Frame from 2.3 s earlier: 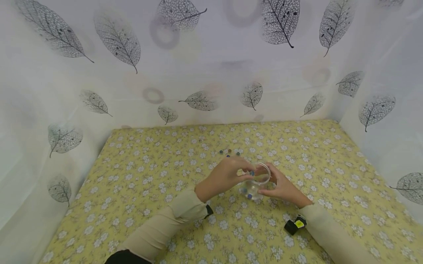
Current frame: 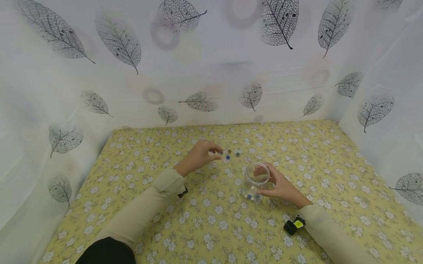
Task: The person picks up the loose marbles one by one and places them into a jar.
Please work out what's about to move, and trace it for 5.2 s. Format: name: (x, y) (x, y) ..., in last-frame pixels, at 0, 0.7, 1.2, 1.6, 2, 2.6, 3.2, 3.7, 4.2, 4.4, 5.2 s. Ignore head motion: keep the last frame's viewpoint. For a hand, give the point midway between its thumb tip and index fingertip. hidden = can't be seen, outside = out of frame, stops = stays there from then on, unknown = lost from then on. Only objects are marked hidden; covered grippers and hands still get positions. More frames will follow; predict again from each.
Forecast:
light blue glass marble: (221, 153) (221, 153) (221, 153) (221, 153) (221, 153) (221, 153) (220, 152) (219, 150) (224, 152) (227, 154) (242, 167)
left hand: (222, 155) (221, 154) (222, 153) (222, 154) (223, 154) (222, 154) (222, 154) (221, 151) (225, 154) (229, 156) (243, 168)

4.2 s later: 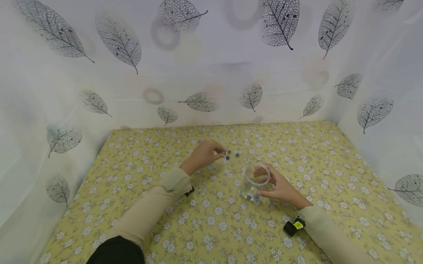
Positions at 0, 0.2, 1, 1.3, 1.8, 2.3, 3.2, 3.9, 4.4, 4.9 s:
light blue glass marble: (224, 153) (227, 155) (242, 168) (245, 171) (250, 174) hidden hidden hidden hidden hidden
left hand: (225, 154) (229, 156) (243, 168) (247, 171) (252, 176) (252, 176) (235, 162) (229, 159) stops

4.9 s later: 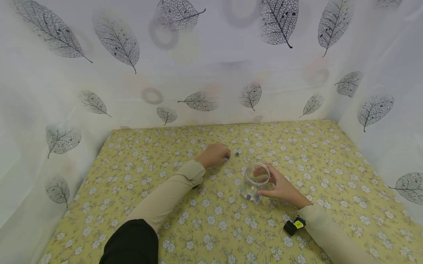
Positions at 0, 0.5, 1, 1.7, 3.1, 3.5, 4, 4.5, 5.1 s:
dark blue glass marble: (227, 158) (227, 157) (227, 156) (237, 160) (251, 174) hidden hidden hidden hidden
left hand: (228, 160) (228, 160) (229, 158) (239, 161) (252, 176) (252, 176) (250, 174) (244, 169) (237, 164)

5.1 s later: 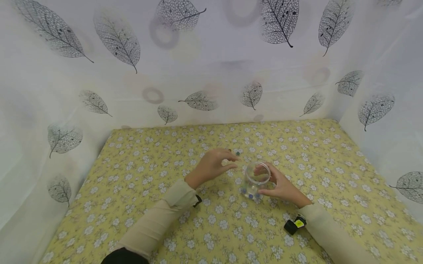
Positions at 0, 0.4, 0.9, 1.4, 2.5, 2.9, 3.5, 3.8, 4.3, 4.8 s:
left hand: (238, 163) (234, 161) (231, 159) (229, 157) (230, 151) (231, 152) (232, 151) (232, 151) (231, 154) (234, 156)

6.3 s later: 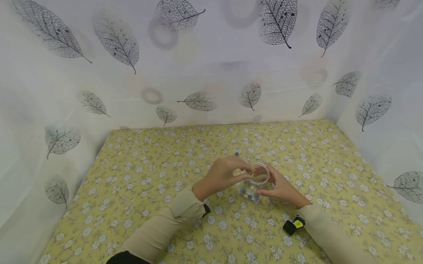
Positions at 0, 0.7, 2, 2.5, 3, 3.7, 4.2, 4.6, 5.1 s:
left hand: (251, 174) (250, 173) (236, 155) (237, 154) (238, 155) (237, 154) (236, 151) (235, 153) (239, 159)

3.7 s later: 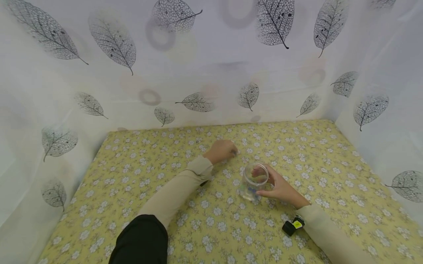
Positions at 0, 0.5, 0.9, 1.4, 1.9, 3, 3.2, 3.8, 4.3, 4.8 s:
teal glass marble: (235, 154) (232, 151) (232, 154) (236, 160) (246, 172) (250, 178) hidden hidden hidden hidden
left hand: (236, 154) (234, 152) (234, 154) (237, 160) (247, 173) (251, 179) (251, 178) (248, 176) (236, 167) (214, 159)

